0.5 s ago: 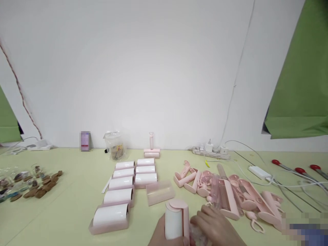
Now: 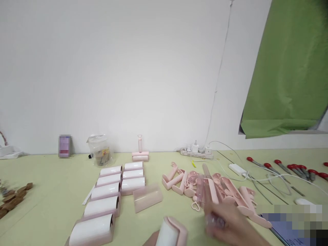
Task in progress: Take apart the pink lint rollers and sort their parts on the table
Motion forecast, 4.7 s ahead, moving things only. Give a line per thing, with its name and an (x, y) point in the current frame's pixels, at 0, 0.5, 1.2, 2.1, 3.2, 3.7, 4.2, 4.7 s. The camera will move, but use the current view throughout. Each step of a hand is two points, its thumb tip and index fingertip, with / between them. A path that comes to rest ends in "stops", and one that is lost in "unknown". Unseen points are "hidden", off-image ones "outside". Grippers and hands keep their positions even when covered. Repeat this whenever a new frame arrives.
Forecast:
pink lint roller frame: (167, 223) (165, 224) (165, 239) (169, 237) outside outside (169, 237) (193, 236)
white adhesive roll: (157, 226) (155, 222) (156, 237) (156, 234) (153, 231) outside (131, 213) (116, 206)
translucent pink roller handle: (209, 202) (208, 172) hidden hidden hidden hidden hidden hidden
clear-handled screwdriver: (216, 221) (208, 220) (194, 218) (181, 229) (195, 231) (191, 225) (170, 227) (146, 199)
right hand: (202, 225)/(209, 226) (206, 166)/(214, 171) (184, 212)/(182, 220) (173, 230)/(165, 224) (182, 228)/(173, 231) (178, 215)/(175, 226) (167, 229)/(164, 229) (138, 197)/(142, 201)

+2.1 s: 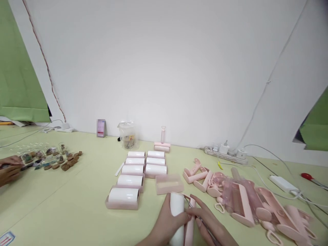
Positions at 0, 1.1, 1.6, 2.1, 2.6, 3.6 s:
pink lint roller frame: (190, 224) (212, 245) (212, 245) (187, 224) (213, 233) (213, 233)
white adhesive roll: (177, 217) (174, 213) (164, 226) (157, 192) (144, 182) (177, 170)
clear-handled screwdriver: (202, 222) (223, 229) (217, 222) (191, 216) (169, 185) hidden
left hand: (192, 215)/(183, 200) (183, 207)/(181, 196) (178, 217)/(172, 211) (161, 174)/(162, 175) (141, 164)/(145, 169) (184, 172)/(179, 162)
right hand: (194, 220)/(185, 212) (207, 221)/(196, 220) (202, 209)/(197, 217) (187, 217)/(185, 216) (161, 181)/(164, 185) (177, 157)/(182, 163)

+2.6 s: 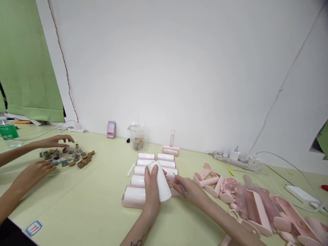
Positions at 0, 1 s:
white adhesive roll: (160, 182) (189, 173)
left hand: (157, 164)/(159, 169) (197, 175)/(191, 165)
right hand: (174, 182)/(177, 187) (191, 159)/(196, 166)

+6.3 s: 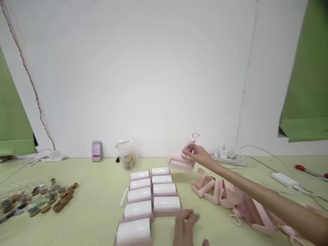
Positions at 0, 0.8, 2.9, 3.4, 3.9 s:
pink lint roller frame: (182, 160) (235, 210) hidden hidden hidden
white adhesive roll: (181, 165) (240, 226) hidden hidden hidden
translucent pink roller cover: (181, 169) (216, 225) stops
translucent pink roller handle: (189, 148) (261, 187) hidden hidden hidden
pink heart-loop handle cap: (194, 138) (282, 164) hidden hidden (247, 169)
right hand: (183, 151)/(185, 153) (255, 188)/(243, 184) unknown

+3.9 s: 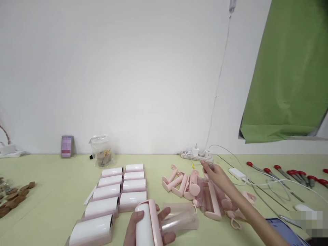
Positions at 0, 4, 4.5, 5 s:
pink lint roller frame: hidden (167, 243) outside outside
white adhesive roll: hidden (157, 240) (156, 239) (161, 211)
pink heart-loop handle cap: (206, 166) (211, 189) stops
right hand: (201, 161)/(209, 173) (177, 243)/(166, 238) unknown

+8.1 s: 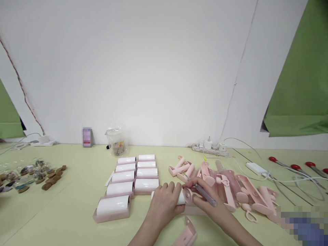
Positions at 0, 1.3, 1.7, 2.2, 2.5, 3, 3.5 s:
pink lint roller frame: (186, 236) (186, 236) (186, 236) (186, 236) (186, 236) (186, 236) outside
white adhesive roll: (177, 197) (170, 190) (187, 176) (196, 184) (201, 186) (200, 189) (190, 203)
clear-handled screwdriver: (204, 193) (194, 202) (237, 172) (209, 172) (221, 174) (250, 179) outside
left hand: (179, 201)/(178, 191) (174, 193)/(171, 183) (192, 184)/(189, 170) (206, 191)/(198, 176) (212, 193)/(204, 178) (210, 199)/(203, 180) (186, 212)/(184, 190)
right hand: (194, 196)/(189, 188) (188, 198)/(186, 200) (218, 161)/(224, 172) (198, 168)/(200, 175) (200, 177)/(200, 184) (251, 166)/(243, 163) outside

